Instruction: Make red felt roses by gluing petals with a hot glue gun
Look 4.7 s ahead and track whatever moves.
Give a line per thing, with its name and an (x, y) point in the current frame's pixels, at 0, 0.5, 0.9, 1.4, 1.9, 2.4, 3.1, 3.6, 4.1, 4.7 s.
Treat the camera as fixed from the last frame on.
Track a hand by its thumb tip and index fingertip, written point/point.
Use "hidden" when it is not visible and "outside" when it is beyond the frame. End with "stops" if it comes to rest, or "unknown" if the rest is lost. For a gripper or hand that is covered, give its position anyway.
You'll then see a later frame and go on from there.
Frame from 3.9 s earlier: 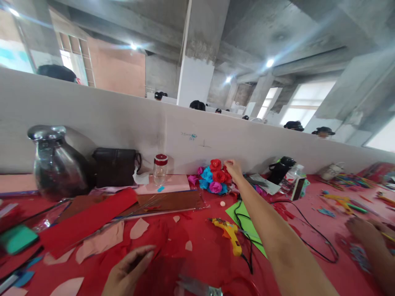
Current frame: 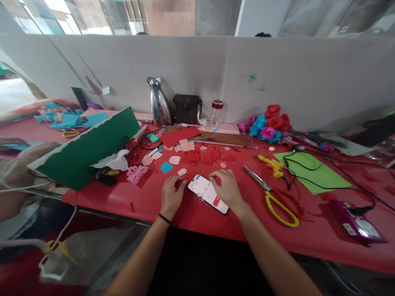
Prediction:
small pink petal: (223, 165) (223, 165) (226, 161) (219, 154) (219, 151) (206, 144) (205, 145) (206, 146) (211, 148) (209, 143)
left hand: (185, 181)/(184, 182) (198, 160)/(200, 159) (208, 156)/(211, 147) (219, 151)/(219, 155) (218, 153)/(219, 154) (209, 145)/(205, 147) (209, 146)/(207, 148) (209, 147)/(207, 149) (213, 150)/(211, 151) (210, 144)/(207, 145)
right hand: (212, 178)/(209, 180) (224, 164)/(225, 164) (225, 161)/(223, 162) (220, 155)/(222, 156) (218, 156)/(220, 154) (230, 154)/(225, 154) (228, 148)/(225, 150) (234, 143)/(229, 143) (223, 149)/(220, 150) (226, 156)/(223, 159)

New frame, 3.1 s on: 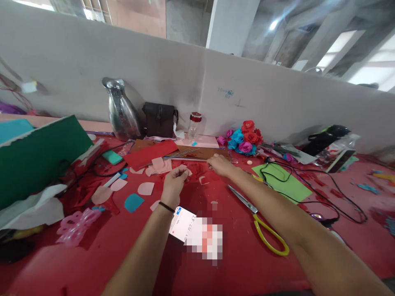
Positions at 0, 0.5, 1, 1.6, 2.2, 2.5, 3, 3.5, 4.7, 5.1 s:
small pink petal: (188, 172) (189, 174) (195, 176) (193, 170) (193, 171) (187, 170) (195, 170) (209, 177) (210, 174) (210, 173)
left hand: (192, 171)/(190, 173) (192, 173)/(190, 175) (198, 176)/(195, 177) (193, 170)/(189, 170) (193, 169)/(188, 169) (189, 167)/(184, 169) (195, 170)/(188, 167) (208, 179)/(202, 169) (207, 177)/(205, 175) unknown
right hand: (211, 167)/(208, 168) (217, 161)/(212, 161) (208, 172)/(204, 173) (211, 179)/(208, 183) (206, 185)/(201, 187) (206, 183)/(203, 184) (203, 187)/(199, 188) (206, 178)/(203, 178) (209, 175)/(208, 174) (206, 174)/(207, 173)

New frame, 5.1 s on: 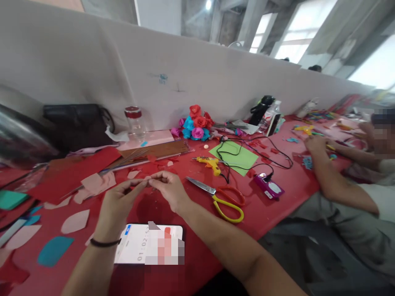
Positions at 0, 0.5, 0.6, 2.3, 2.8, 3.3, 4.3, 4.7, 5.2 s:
yellow hot glue gun: (211, 163) (211, 163) (212, 163) (173, 180) (168, 187) (165, 189) (170, 185) (162, 190) (161, 190)
small pink petal: (147, 179) (145, 182) (145, 186) (150, 197) stops
right hand: (148, 180)/(150, 179) (190, 159)/(187, 154) (212, 159)/(214, 159) (170, 188)/(177, 193) (165, 195)/(172, 196) (162, 197)/(169, 197) (166, 193)/(177, 194) (159, 198)/(168, 197) (160, 197)/(170, 194)

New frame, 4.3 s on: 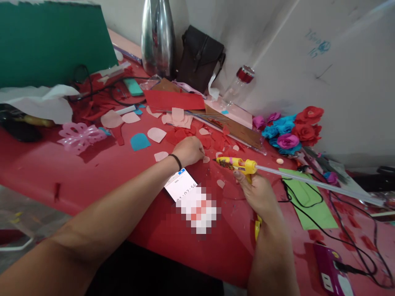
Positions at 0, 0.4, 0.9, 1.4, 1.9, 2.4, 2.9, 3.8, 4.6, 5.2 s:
yellow hot glue gun: (239, 165) (229, 164) (231, 163) (228, 163) (232, 164) (229, 164) (231, 166) (281, 177) stops
small pink petal: (206, 159) (206, 160) (206, 159) (206, 159) (206, 160) (206, 159) (206, 159) (226, 152) (233, 160) (240, 159)
left hand: (205, 159)/(203, 159) (202, 157)/(204, 158) (203, 157)/(204, 157) (202, 157)/(204, 157) (204, 158)/(204, 158) (203, 157)/(204, 158) (204, 158)/(203, 158) (225, 151)/(222, 153) (222, 148)/(225, 154) (232, 162)/(236, 156)
right hand: (233, 170)/(231, 177) (224, 168)/(223, 173) (226, 168)/(225, 172) (224, 168)/(223, 171) (225, 168)/(226, 174) (223, 168)/(222, 174) (226, 170)/(226, 177) (256, 161)/(248, 161) (238, 160)/(233, 159) (245, 159)/(240, 159)

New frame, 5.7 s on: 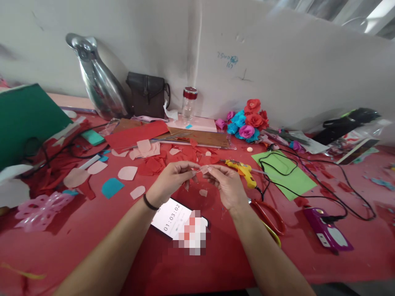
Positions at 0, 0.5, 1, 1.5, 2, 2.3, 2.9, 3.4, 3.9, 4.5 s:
small pink petal: (204, 169) (205, 171) (205, 173) (203, 177) (203, 174) (202, 173) (202, 172) (202, 172) (200, 173) (189, 168)
left hand: (198, 173)/(202, 170) (197, 173)/(204, 169) (200, 176)/(203, 174) (201, 176)/(201, 180) (201, 176)/(200, 178) (199, 175)/(200, 177) (201, 174)/(203, 177) (202, 175)/(203, 175) (202, 176)/(199, 175) (195, 169)/(187, 170)
right hand: (207, 167)/(205, 168) (209, 167)/(207, 169) (207, 171)/(206, 172) (206, 173)/(204, 174) (208, 170)/(204, 171) (205, 173)/(203, 173) (205, 172)/(204, 173) (204, 173)/(203, 173) (206, 171)/(204, 172) (192, 179)/(188, 179)

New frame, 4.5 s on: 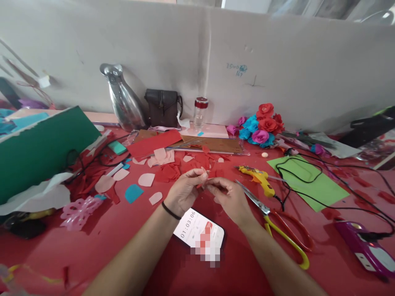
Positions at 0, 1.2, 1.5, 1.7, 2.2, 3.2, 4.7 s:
small pink petal: (204, 174) (209, 175) (209, 173) (208, 174) (198, 162) (191, 157) (202, 162)
small pink petal: (217, 200) (217, 200) (217, 200) (217, 200) (217, 200) (219, 196) (213, 177)
left hand: (211, 176)/(202, 177) (214, 179)/(207, 176) (214, 177)/(209, 176) (214, 178)/(208, 177) (205, 167)/(202, 170) (191, 163)/(191, 164) (212, 176)/(208, 178)
right hand: (208, 186)/(203, 185) (209, 186)/(203, 184) (210, 185)/(204, 183) (209, 187)/(202, 184) (221, 178)/(217, 178) (219, 194)/(221, 198) (219, 181)/(218, 172)

